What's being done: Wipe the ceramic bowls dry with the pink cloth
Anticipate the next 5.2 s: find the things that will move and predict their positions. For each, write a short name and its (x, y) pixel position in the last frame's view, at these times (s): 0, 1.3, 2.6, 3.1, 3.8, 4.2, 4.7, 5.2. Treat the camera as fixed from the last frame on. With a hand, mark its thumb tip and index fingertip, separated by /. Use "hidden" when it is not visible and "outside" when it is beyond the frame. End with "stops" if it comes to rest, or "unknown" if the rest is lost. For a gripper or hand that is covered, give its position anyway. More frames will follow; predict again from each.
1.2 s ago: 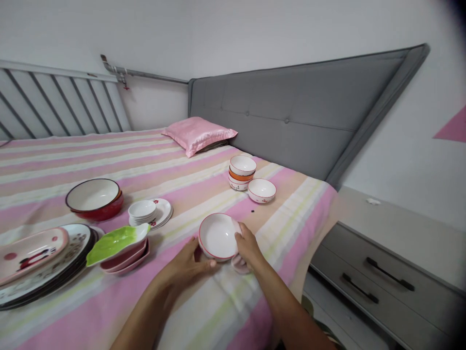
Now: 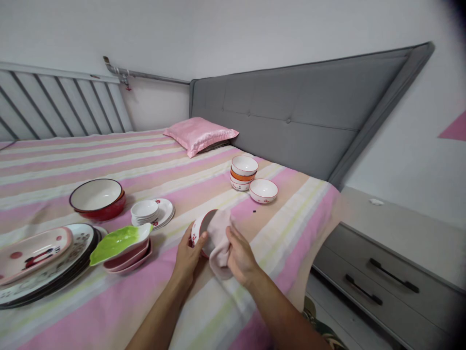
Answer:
pink cloth: (221, 243) (233, 241) (222, 260) (229, 244) (233, 240) (231, 241) (229, 242) (235, 240)
left hand: (207, 231)/(201, 220) (214, 238)/(204, 224) (209, 237)/(204, 225) (205, 234)/(203, 223) (204, 233)/(203, 222) (201, 232)/(199, 222) (205, 234)/(203, 223) (200, 230)/(200, 223)
right hand: (227, 226)/(220, 215) (212, 257)/(203, 256) (214, 239)/(208, 225) (224, 258)/(208, 230) (221, 253)/(209, 246) (217, 252)/(209, 254) (212, 249)/(208, 252) (221, 254)/(210, 241)

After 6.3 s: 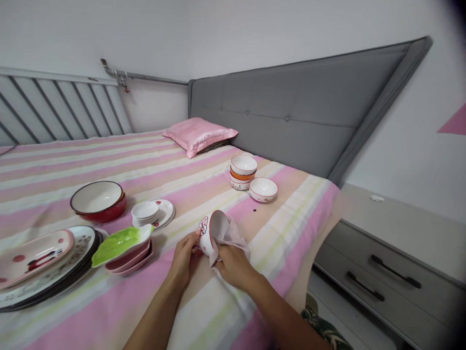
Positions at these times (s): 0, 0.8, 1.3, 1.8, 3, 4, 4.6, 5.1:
white ceramic bowl with red rim: (213, 231) (215, 227) (213, 232) (209, 229) (218, 241) (216, 242) (225, 249) (228, 245)
left hand: (201, 232)/(205, 238) (205, 233)/(208, 230) (211, 237)/(207, 235) (212, 238)/(207, 229) (221, 258)/(218, 226) (223, 257)/(215, 227) (222, 266)/(221, 228) (222, 265)/(220, 228)
right hand: (217, 260)/(209, 253) (220, 253)/(217, 254) (211, 261)/(205, 246) (215, 263)/(220, 226) (238, 232)/(231, 212) (237, 238)/(233, 217) (231, 233)/(220, 229) (236, 233)/(225, 223)

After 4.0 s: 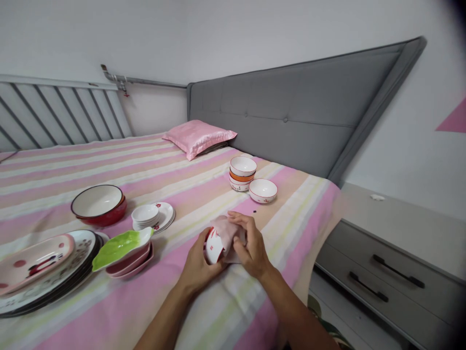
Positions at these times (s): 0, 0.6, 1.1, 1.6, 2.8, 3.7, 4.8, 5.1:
white ceramic bowl with red rim: (216, 244) (225, 251) (228, 247) (225, 251) (228, 245) stops
pink cloth: (227, 235) (236, 244) (232, 234) (228, 225) hidden (230, 221) (229, 232) (232, 234)
left hand: (223, 259)/(215, 229) (222, 268)/(221, 230) stops
right hand: (237, 239)/(232, 219) (231, 235)/(219, 231) (236, 235)/(225, 225) (228, 238)/(216, 233) (236, 237)/(227, 224) (228, 240)/(215, 231) (229, 235)/(220, 231) (234, 235)/(223, 227)

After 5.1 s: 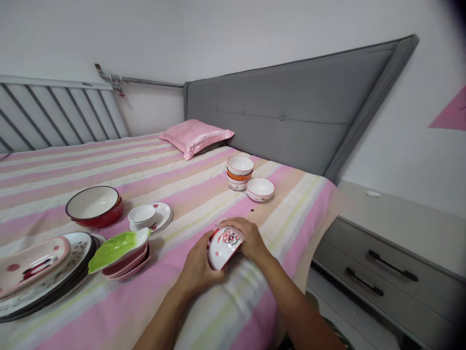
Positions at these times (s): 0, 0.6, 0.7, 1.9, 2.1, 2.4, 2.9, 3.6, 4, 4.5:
pink cloth: (228, 234) (234, 239) (234, 239) hidden hidden (241, 228) hidden hidden (237, 227) (224, 228)
left hand: (221, 267)/(218, 233) (229, 267)/(219, 231) (231, 267)/(220, 230) (220, 265)/(218, 233) (219, 266)/(219, 234) (219, 265)/(221, 233) (221, 264)/(219, 232) (225, 263)/(219, 231) (225, 262)/(222, 232) (221, 263)/(220, 233)
right hand: (231, 234)/(219, 227) (233, 231)/(222, 223) (229, 232)/(219, 226) (233, 237)/(224, 225) (226, 235)/(216, 231) (215, 238)/(208, 237) (230, 236)/(218, 228) (233, 233)/(225, 223) (220, 238)/(210, 236) (226, 234)/(215, 231)

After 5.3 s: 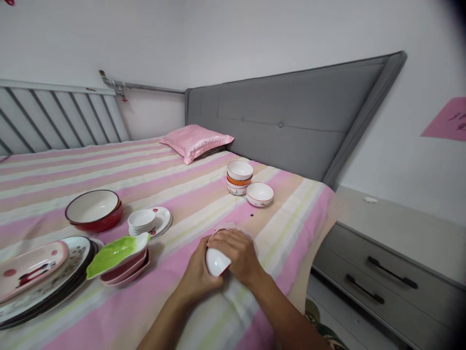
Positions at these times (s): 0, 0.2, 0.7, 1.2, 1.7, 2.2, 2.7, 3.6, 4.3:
white ceramic bowl with red rim: (217, 259) (218, 256) (224, 250) (221, 255) (221, 255) (224, 250) (223, 250) (224, 252) (221, 255)
pink cloth: (244, 233) (244, 233) (243, 232) (243, 230) hidden hidden hidden hidden (220, 229)
left hand: (220, 270)/(222, 239) (221, 270)/(222, 239) (222, 268)/(219, 237) (230, 270)/(221, 234) (219, 270)/(222, 236) (220, 269)/(220, 236) (228, 268)/(218, 235) (219, 270)/(221, 237) (218, 273)/(221, 238)
right hand: (218, 246)/(206, 244) (221, 244)/(209, 241) (230, 239)/(223, 230) (224, 240)/(214, 240) (224, 240)/(214, 238) (233, 238)/(223, 229) (233, 236)/(223, 230) (232, 239)/(221, 231) (228, 239)/(217, 234)

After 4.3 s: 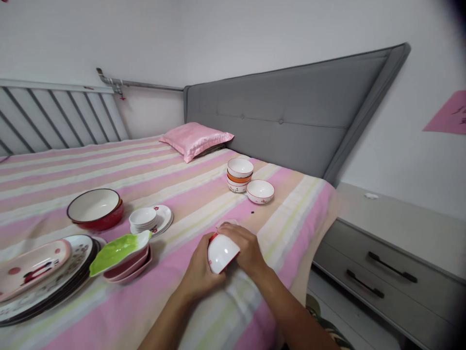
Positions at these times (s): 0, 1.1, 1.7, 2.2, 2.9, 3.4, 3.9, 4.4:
pink cloth: (221, 227) hidden hidden hidden (243, 228) hidden hidden hidden
left hand: (219, 269)/(222, 235) (219, 268)/(220, 234) (219, 263)/(219, 232) (219, 267)/(221, 234) (218, 270)/(221, 235) (219, 268)/(223, 236) (218, 268)/(220, 235) (231, 271)/(220, 233)
right hand: (229, 236)/(218, 231) (232, 238)/(221, 229) (238, 242)/(228, 226) (239, 242)/(223, 227) (227, 239)/(213, 234) (227, 241)/(213, 236) (234, 238)/(223, 227) (232, 235)/(221, 229)

